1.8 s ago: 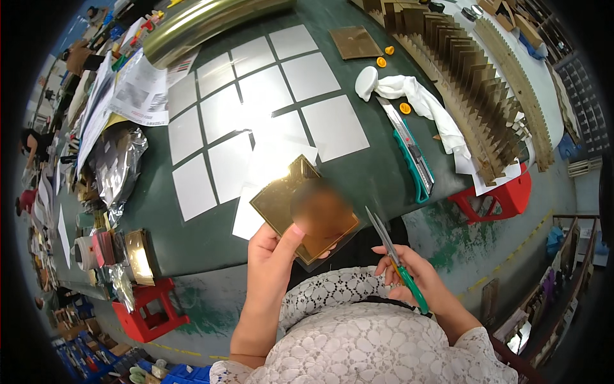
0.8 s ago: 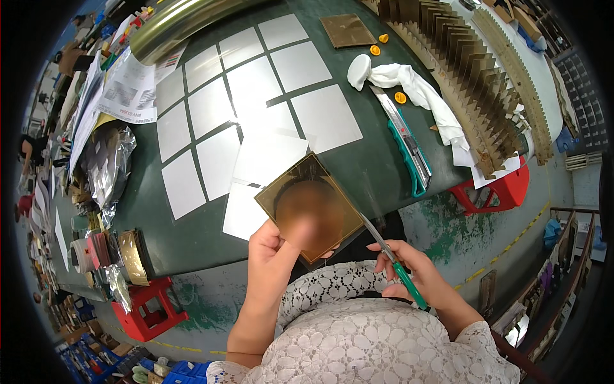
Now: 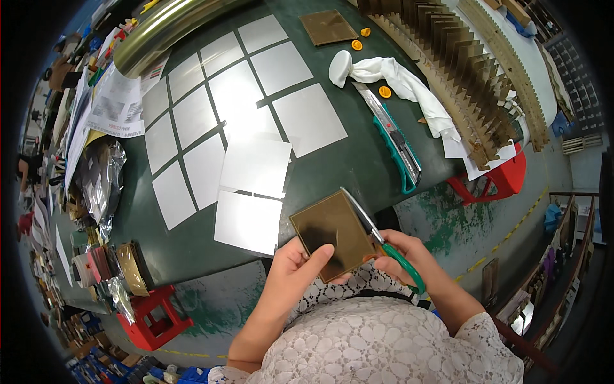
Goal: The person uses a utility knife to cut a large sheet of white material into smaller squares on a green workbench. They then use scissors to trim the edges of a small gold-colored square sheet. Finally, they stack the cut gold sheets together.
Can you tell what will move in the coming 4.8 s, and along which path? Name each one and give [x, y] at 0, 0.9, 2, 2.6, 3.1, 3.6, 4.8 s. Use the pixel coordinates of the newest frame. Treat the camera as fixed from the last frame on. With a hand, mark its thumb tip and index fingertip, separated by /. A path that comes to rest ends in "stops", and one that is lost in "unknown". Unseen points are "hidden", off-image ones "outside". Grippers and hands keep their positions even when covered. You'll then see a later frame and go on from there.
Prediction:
gold square sheet: [332, 235] [341, 240] [296, 217] [305, 221] [309, 220] [336, 247] [301, 226]
green and yellow scissors: [382, 242] [382, 240] [388, 254] [388, 255] [391, 254] [387, 239] [383, 260]
left hand: [330, 248]/[337, 241] [341, 263]/[341, 246] [296, 233]/[278, 204] [308, 238]/[286, 211] [312, 236]/[289, 209] [335, 259]/[324, 234] [282, 225]/[278, 206]
right hand: [368, 265]/[367, 241] [373, 252]/[363, 242] [372, 295]/[369, 245] [372, 295]/[368, 244] [372, 292]/[372, 245] [375, 255]/[370, 239] [371, 304]/[364, 253]

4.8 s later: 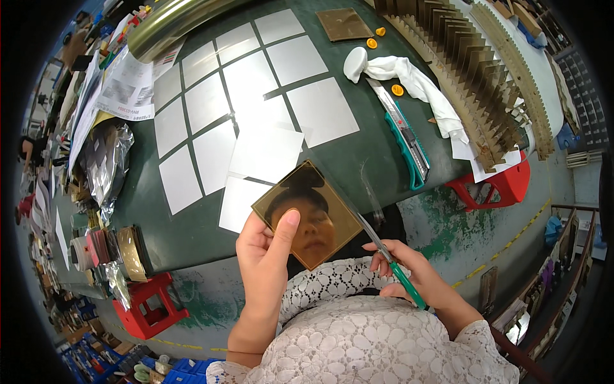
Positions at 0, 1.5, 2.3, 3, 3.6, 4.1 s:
gold square sheet: [309, 215] [321, 236] [310, 214] [317, 216] stops
green and yellow scissors: [388, 255] [400, 241] [389, 253] stops
left hand: [291, 213]/[287, 194] [305, 248]/[293, 228] [286, 214]/[279, 199] [296, 218]/[288, 203] stops
right hand: [374, 299]/[369, 248] [394, 263]/[378, 240] [373, 297]/[371, 243] [373, 292]/[372, 241] stops

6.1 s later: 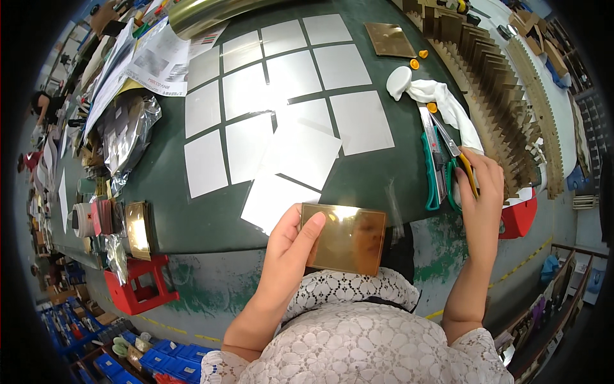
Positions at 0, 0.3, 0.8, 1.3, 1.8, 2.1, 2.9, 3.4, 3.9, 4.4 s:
gold square sheet: [343, 239] [349, 229] [352, 231] [352, 231] [353, 232] [345, 221] [323, 203] [345, 213] [342, 213] [355, 221]
left hand: [325, 220]/[327, 209] [336, 232]/[331, 208] [340, 239]/[334, 212] [341, 241]/[334, 215] [341, 240]/[335, 215] [333, 234]/[328, 209] [307, 213]/[298, 190] [331, 238]/[333, 197] [322, 237]/[318, 193] [339, 241]/[335, 201]
right hand: [463, 172]/[466, 152] [402, 210]/[408, 194] [399, 207]/[404, 196] [395, 204]/[403, 196] [394, 202]/[402, 198] [378, 224]/[385, 221] [371, 283]/[381, 279] [344, 264]/[336, 226] [399, 230]/[421, 174] [381, 244]/[387, 207]

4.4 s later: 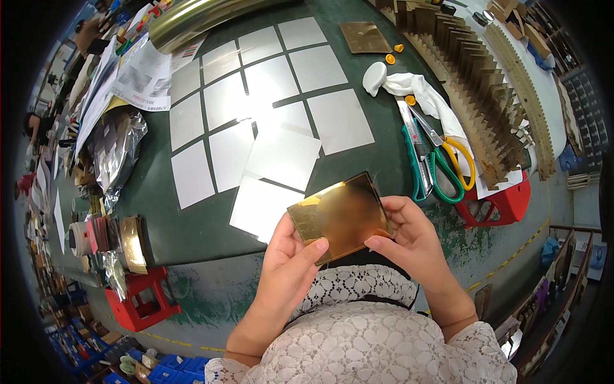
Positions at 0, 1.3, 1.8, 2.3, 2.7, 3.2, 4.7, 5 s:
gold square sheet: [341, 219] [340, 224] [340, 224] [340, 223] [340, 223] [327, 208] [364, 210] [332, 234]
left hand: [326, 240]/[320, 201] [328, 249]/[324, 212] [329, 246]/[324, 210] [331, 245]/[324, 211] [330, 244]/[325, 213] [313, 231]/[307, 208] [306, 244]/[304, 217] [304, 247]/[310, 216]
right hand: [368, 240]/[372, 203] [382, 195]/[384, 186] [380, 193]/[384, 183] [379, 192]/[382, 185] [378, 192]/[384, 185] [359, 222]/[367, 217] [257, 245]/[246, 209] [325, 158]/[325, 139]

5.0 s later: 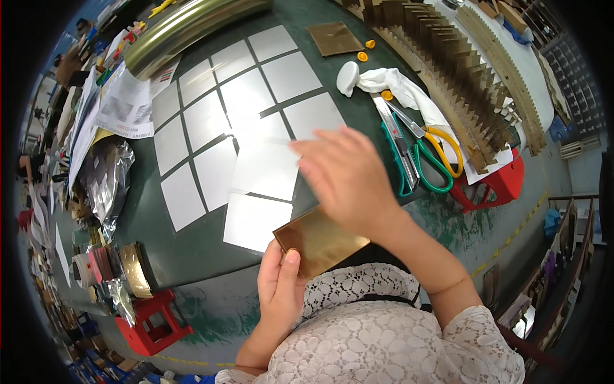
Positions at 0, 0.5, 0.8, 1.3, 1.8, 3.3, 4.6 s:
gold square sheet: [321, 240] [356, 217] [307, 240] [315, 241] [304, 233] hidden hidden
stack of gold sheets: [135, 271] [135, 271] [135, 271] [135, 271] [135, 271] hidden [185, 260]
left hand: [295, 255]/[298, 224] [296, 251]/[298, 224] [274, 251]/[278, 222] [279, 253]/[286, 223] [278, 259]/[243, 217] [146, 268]/[138, 263] [231, 269]/[162, 230]
right hand: [303, 167]/[301, 148] [288, 242]/[260, 214] [357, 174]/[359, 136] [348, 198]/[340, 164] [346, 224]/[340, 175] [346, 214]/[327, 203] [231, 304]/[191, 266]

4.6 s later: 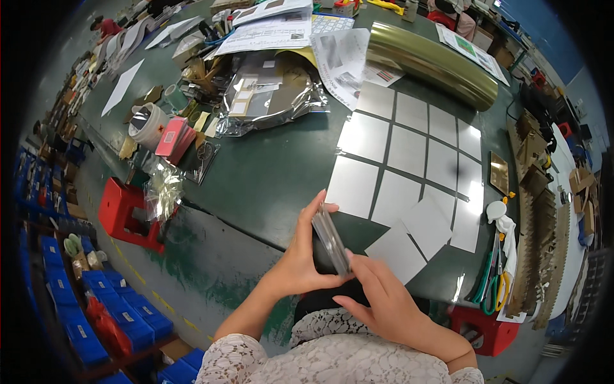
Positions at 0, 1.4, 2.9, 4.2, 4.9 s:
stack of gold sheets: [331, 240] [340, 262] [337, 262] [336, 262] [330, 261]
left hand: [347, 273]/[318, 193] [339, 295]/[339, 227] stops
right hand: [339, 303]/[349, 254] [338, 299]/[355, 212] [345, 294]/[355, 221] [341, 297]/[346, 222] [337, 295]/[340, 224]

